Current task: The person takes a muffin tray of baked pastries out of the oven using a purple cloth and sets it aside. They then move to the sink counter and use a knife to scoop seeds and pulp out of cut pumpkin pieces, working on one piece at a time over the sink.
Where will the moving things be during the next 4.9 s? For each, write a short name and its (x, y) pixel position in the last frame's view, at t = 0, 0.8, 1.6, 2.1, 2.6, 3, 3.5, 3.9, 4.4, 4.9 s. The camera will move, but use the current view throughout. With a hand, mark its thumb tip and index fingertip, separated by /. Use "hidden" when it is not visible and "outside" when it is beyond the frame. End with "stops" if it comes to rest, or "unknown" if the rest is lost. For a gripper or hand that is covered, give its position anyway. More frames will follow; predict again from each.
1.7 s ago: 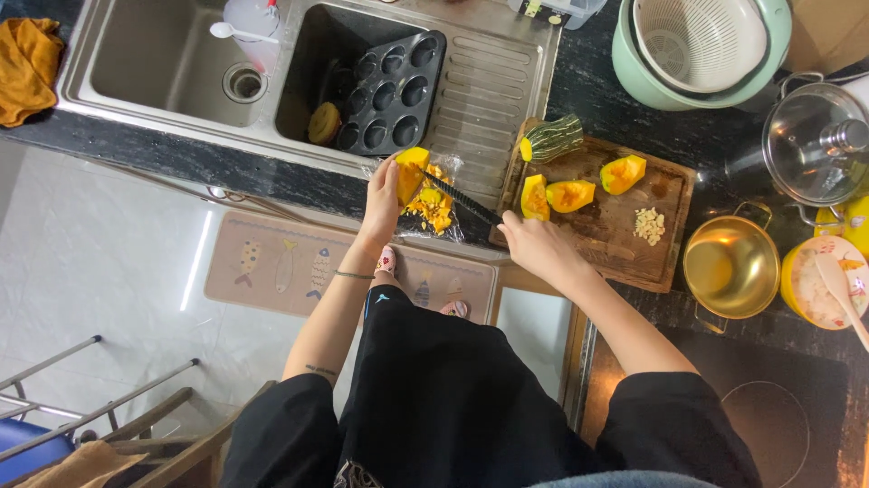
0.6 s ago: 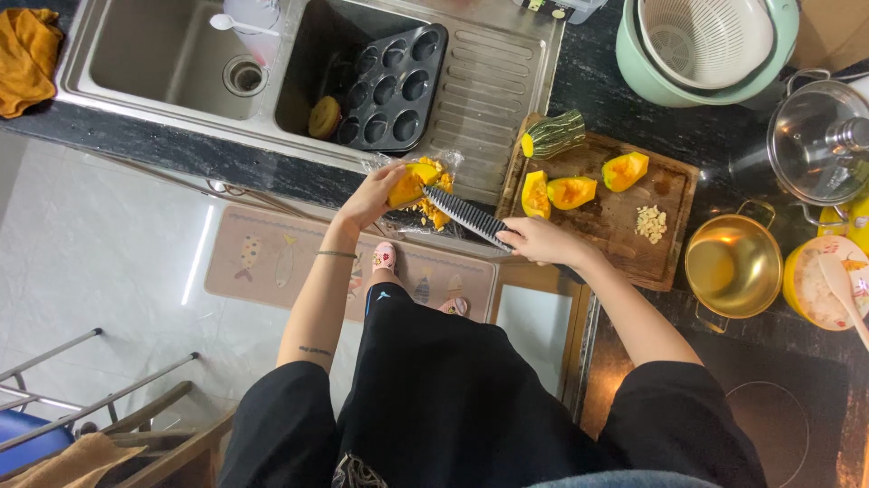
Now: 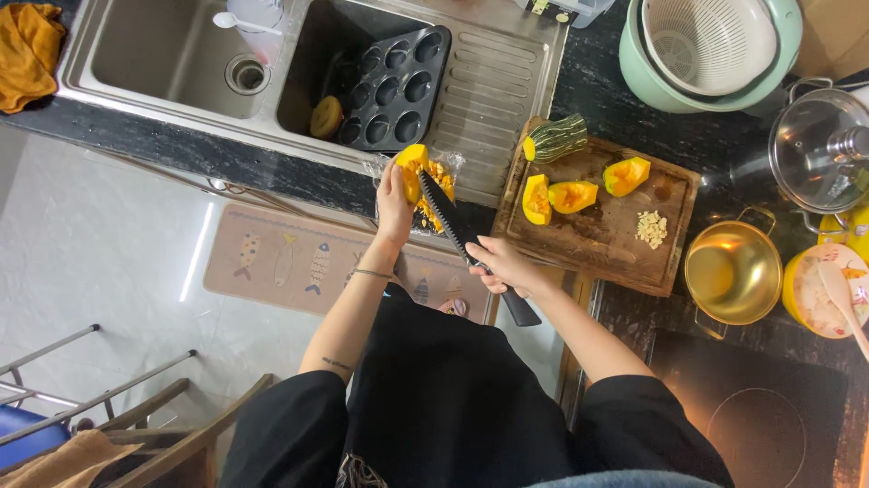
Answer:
black kitchen knife: (467, 244) (480, 225) stops
yellow pumpkin wedge: (410, 168) (406, 177) (408, 172) (408, 173) (405, 170) (409, 175) (410, 180) (414, 183) (412, 174) (411, 186)
left hand: (396, 167)/(407, 153) (390, 168)/(400, 161) (396, 163)/(404, 156) (395, 162)/(403, 157) (389, 159)/(400, 155) (390, 163)/(403, 160) (395, 165)/(406, 165) (403, 168)/(412, 169) (396, 159)/(405, 158) (403, 169)/(409, 171)
right hand: (468, 247)/(473, 258) (488, 234)/(499, 236) (503, 231)/(502, 225) (508, 232)/(503, 224) (512, 234)/(505, 226) (492, 234)/(502, 236) (493, 234)/(505, 239) (491, 234)/(498, 242) (494, 229)/(506, 236) (494, 234)/(506, 237)

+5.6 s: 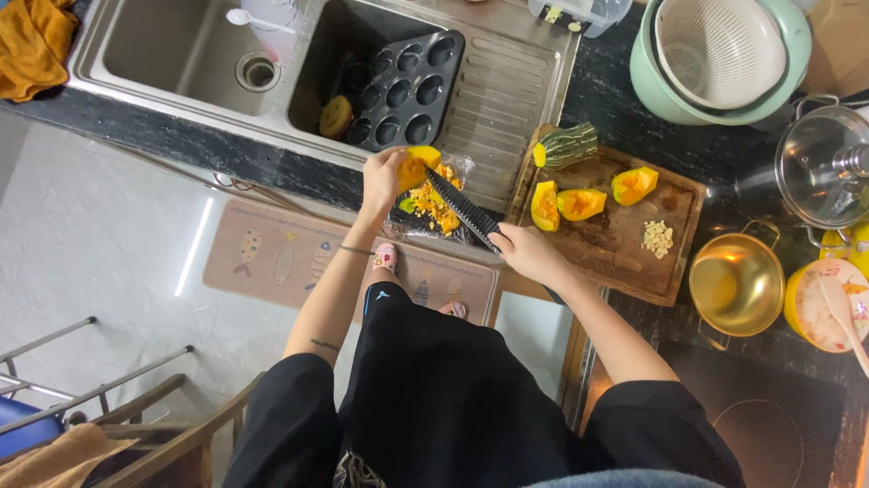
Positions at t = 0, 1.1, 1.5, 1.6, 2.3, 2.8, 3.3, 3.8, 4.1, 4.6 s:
black kitchen knife: (483, 226) (483, 239) (474, 245) (471, 247) (465, 254) (471, 253) (461, 257) (463, 251) stops
yellow pumpkin wedge: (417, 165) (413, 179) (419, 176) (420, 173) (413, 175) (418, 182) (411, 185) stops
left hand: (402, 155)/(409, 153) (404, 163)/(413, 166) (405, 166)/(411, 162) (406, 165)/(411, 160) (398, 171)/(406, 160) (403, 176)/(409, 166) (392, 181)/(404, 175) (395, 179)/(398, 176) stops
right hand: (491, 237)/(497, 246) (492, 247)/(489, 256) (477, 253)/(482, 263) (473, 255)/(479, 265) (469, 260)/(469, 270) (474, 258)/(476, 268) (467, 261)/(469, 269) (469, 264)/(474, 266) stops

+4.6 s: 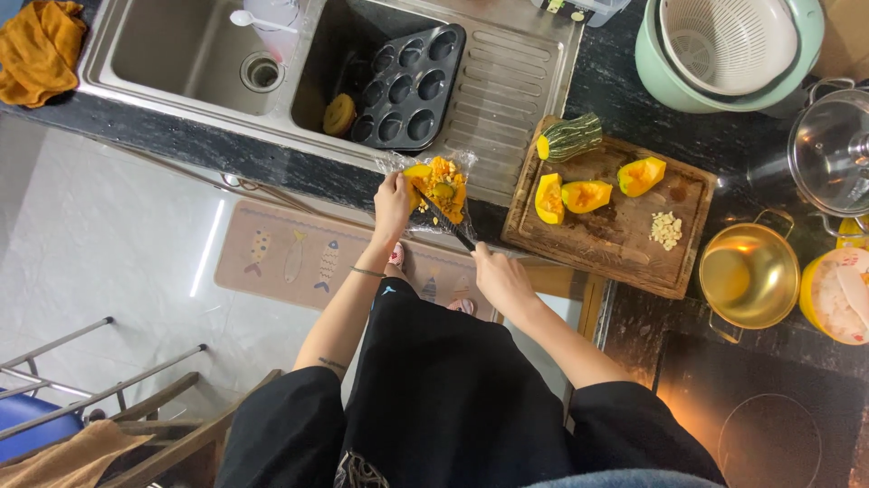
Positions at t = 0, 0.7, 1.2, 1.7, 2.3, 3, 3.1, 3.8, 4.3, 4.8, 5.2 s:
black kitchen knife: (467, 243) (476, 239) (475, 242) (469, 239) (475, 245) (478, 244) (477, 243) (477, 247) (470, 246) (483, 245) (484, 240)
right hand: (476, 256)/(482, 256) (495, 263)/(494, 251) (493, 264)/(491, 251) (490, 264)/(488, 252) (490, 262)/(489, 254) (492, 265)/(491, 252) (493, 266)/(492, 253) (487, 261)/(490, 255) (485, 260)/(483, 254) (495, 256)/(498, 253) (509, 264)/(505, 246)

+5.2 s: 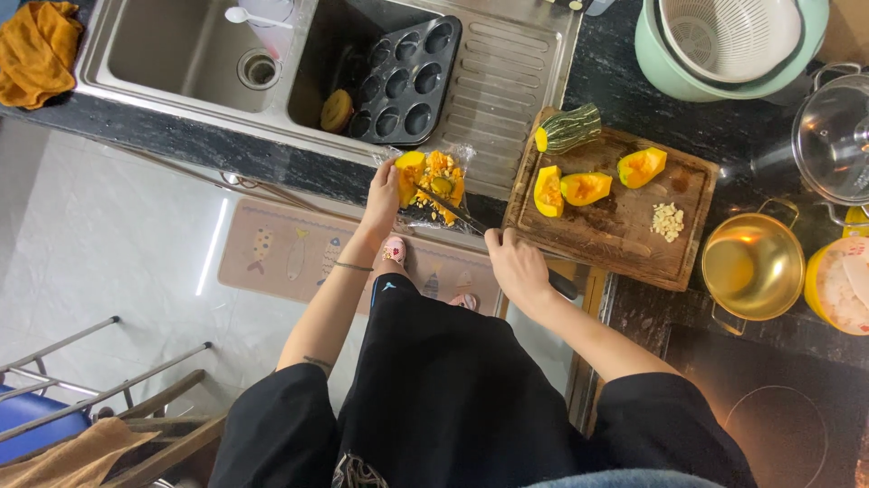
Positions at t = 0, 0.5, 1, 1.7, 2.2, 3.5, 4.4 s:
yellow pumpkin wedge: (409, 175) (406, 182) (407, 181) (400, 182) (393, 175) (395, 187) (396, 186)
left hand: (394, 167)/(401, 158) (394, 174)/(401, 166) (395, 175)/(403, 167) (383, 164)/(401, 163) (378, 158)/(393, 152) (380, 174)/(392, 169) (380, 175)/(393, 170)
right hand: (505, 252)/(500, 234) (477, 240)/(488, 248) (474, 244)/(484, 247) (480, 239)/(479, 218) (485, 236)/(477, 215) (482, 234)/(473, 212) (479, 240)/(473, 220)

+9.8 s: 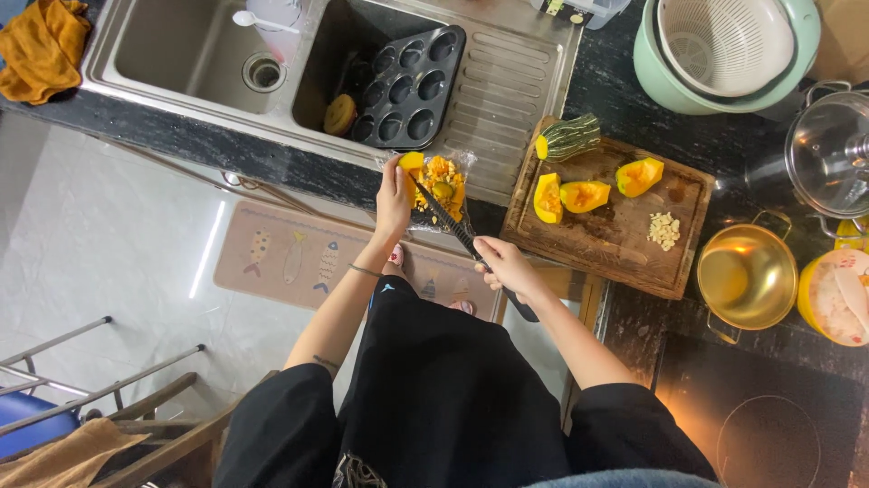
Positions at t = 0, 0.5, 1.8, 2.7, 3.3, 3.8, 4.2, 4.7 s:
black kitchen knife: (468, 243) (474, 225) (485, 221) (485, 233) (478, 233) (463, 235) (466, 229) (486, 224)
yellow pumpkin wedge: (410, 172) (412, 169) (413, 171) (405, 168) (392, 182) (402, 177) (410, 170) (396, 168)
left hand: (401, 168)/(404, 155) (402, 165)/(405, 153) (405, 161)/(413, 152) (393, 158)/(411, 157) (375, 168)/(391, 163) (388, 166)/(401, 158) (397, 167)/(403, 156) (381, 159)/(392, 154)
right hand: (477, 243)/(467, 243) (483, 240)/(479, 229) (490, 234)/(487, 216) (492, 245)/(486, 232) (488, 254)/(484, 240) (474, 250)/(469, 235) (472, 250)/(470, 231) (490, 249)/(493, 225)

